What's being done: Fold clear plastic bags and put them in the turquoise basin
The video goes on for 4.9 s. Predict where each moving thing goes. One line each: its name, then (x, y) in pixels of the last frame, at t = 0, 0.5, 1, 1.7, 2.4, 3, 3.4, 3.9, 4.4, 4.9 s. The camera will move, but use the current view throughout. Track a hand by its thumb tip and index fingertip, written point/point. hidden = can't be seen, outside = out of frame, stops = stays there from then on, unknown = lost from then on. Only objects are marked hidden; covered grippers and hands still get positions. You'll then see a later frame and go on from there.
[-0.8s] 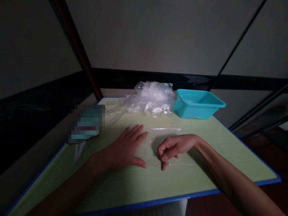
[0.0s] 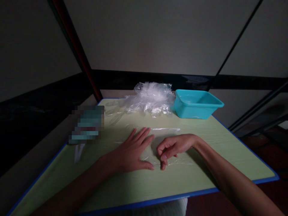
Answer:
left hand: (153, 170)/(154, 137) (155, 150)/(151, 130) (157, 153)/(152, 133) (156, 152)/(152, 133) (137, 130)/(134, 117) (138, 127)/(140, 123) (146, 124)/(148, 120) (154, 144)/(159, 133) (171, 197)/(174, 178) (179, 207)/(183, 189)
right hand: (162, 162)/(167, 164) (156, 129)/(152, 121) (151, 141)/(149, 127) (175, 139)/(169, 125) (200, 165)/(185, 156) (200, 182)/(183, 170) (193, 194)/(178, 183) (199, 171)/(185, 157) (200, 155)/(189, 144) (200, 157)/(189, 145)

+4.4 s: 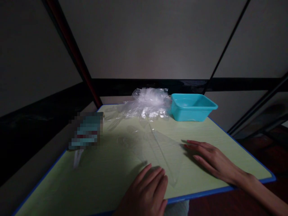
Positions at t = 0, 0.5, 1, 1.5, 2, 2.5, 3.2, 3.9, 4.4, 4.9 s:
clear plastic bag: (152, 148) (152, 148) (151, 150) (150, 152) (150, 153) (149, 153) (146, 154) (146, 155) (144, 154) (144, 153)
left hand: (167, 200)/(170, 181) (173, 210)/(179, 192) (154, 212)/(166, 201) (132, 214)/(143, 201) outside/(153, 198) outside/(144, 201) (117, 215)/(132, 208) (125, 131)/(128, 123) (128, 133)/(129, 124) (129, 133)/(129, 125)
right hand: (196, 157)/(185, 147) (196, 160)/(185, 148) (196, 169)/(184, 155) (197, 184)/(182, 168) (198, 194)/(181, 175) (196, 203)/(179, 181) outside/(170, 198) (161, 132)/(156, 129) (159, 134)/(155, 131) (160, 133)/(156, 126)

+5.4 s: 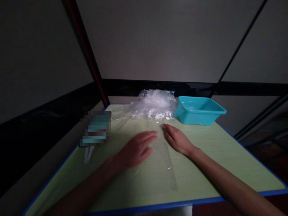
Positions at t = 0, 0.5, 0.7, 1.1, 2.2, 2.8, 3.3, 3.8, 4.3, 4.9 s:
left hand: (152, 149)/(158, 138) (175, 201)/(185, 171) (175, 202)/(186, 172) (175, 206)/(185, 173) (153, 144)/(161, 138) (153, 157)/(159, 137) unknown
right hand: (167, 134)/(163, 126) (164, 137)/(159, 129) (163, 136)/(159, 127) (144, 150)/(132, 140) (156, 124)/(147, 118) (158, 128)/(153, 120) (160, 122)/(160, 111) (151, 133)/(146, 126) (152, 131)/(147, 125) (150, 135)/(146, 125)

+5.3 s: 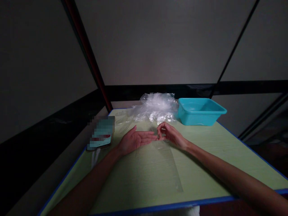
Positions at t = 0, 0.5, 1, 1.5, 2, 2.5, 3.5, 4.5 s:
right hand: (166, 126)/(158, 131) (168, 129)/(162, 137) (165, 135)/(162, 145) (162, 135)/(160, 143) (164, 131)/(161, 140) (163, 132)/(161, 142) (177, 187)/(178, 188) (189, 193)/(189, 198)

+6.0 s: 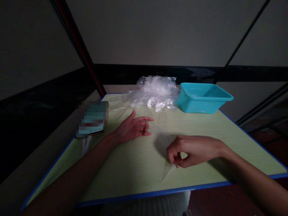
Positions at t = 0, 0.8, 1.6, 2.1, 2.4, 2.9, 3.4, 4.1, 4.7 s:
clear plastic bag: (150, 144) (150, 144) (150, 144) (150, 144) (150, 144) (148, 143) (149, 133) (150, 131) (150, 126)
left hand: (136, 108)/(153, 120) (137, 108)/(153, 121) (136, 108)/(153, 120) (137, 109)/(153, 121) (137, 109)/(153, 121) (138, 109)/(154, 123) (143, 113)/(152, 121) (147, 132)/(149, 123) (141, 122)/(141, 114)
right hand: (181, 163)/(177, 171) (187, 179)/(182, 177) (187, 173)/(187, 180) (180, 164)/(177, 169) (174, 160)/(168, 159) (160, 133)/(158, 129) (159, 118)/(158, 113) (161, 116)/(160, 112) (161, 115)/(162, 111)

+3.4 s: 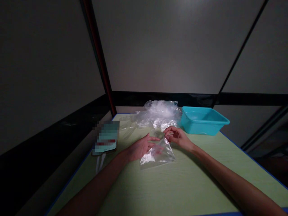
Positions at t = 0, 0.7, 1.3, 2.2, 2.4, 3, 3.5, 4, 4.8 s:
clear plastic bag: (156, 152) (156, 150) (156, 145) stops
left hand: (152, 134)/(159, 141) (155, 152)/(156, 142) (149, 141)/(149, 134) (150, 141)/(148, 132) (148, 141)/(148, 133) stops
right hand: (166, 138)/(165, 134) (167, 137)/(167, 133) (167, 135)/(168, 132) (168, 143)/(165, 136) (168, 143)/(166, 141) (168, 144)/(165, 141) (168, 143)/(166, 140) (168, 143)/(163, 137) (167, 139)/(164, 136)

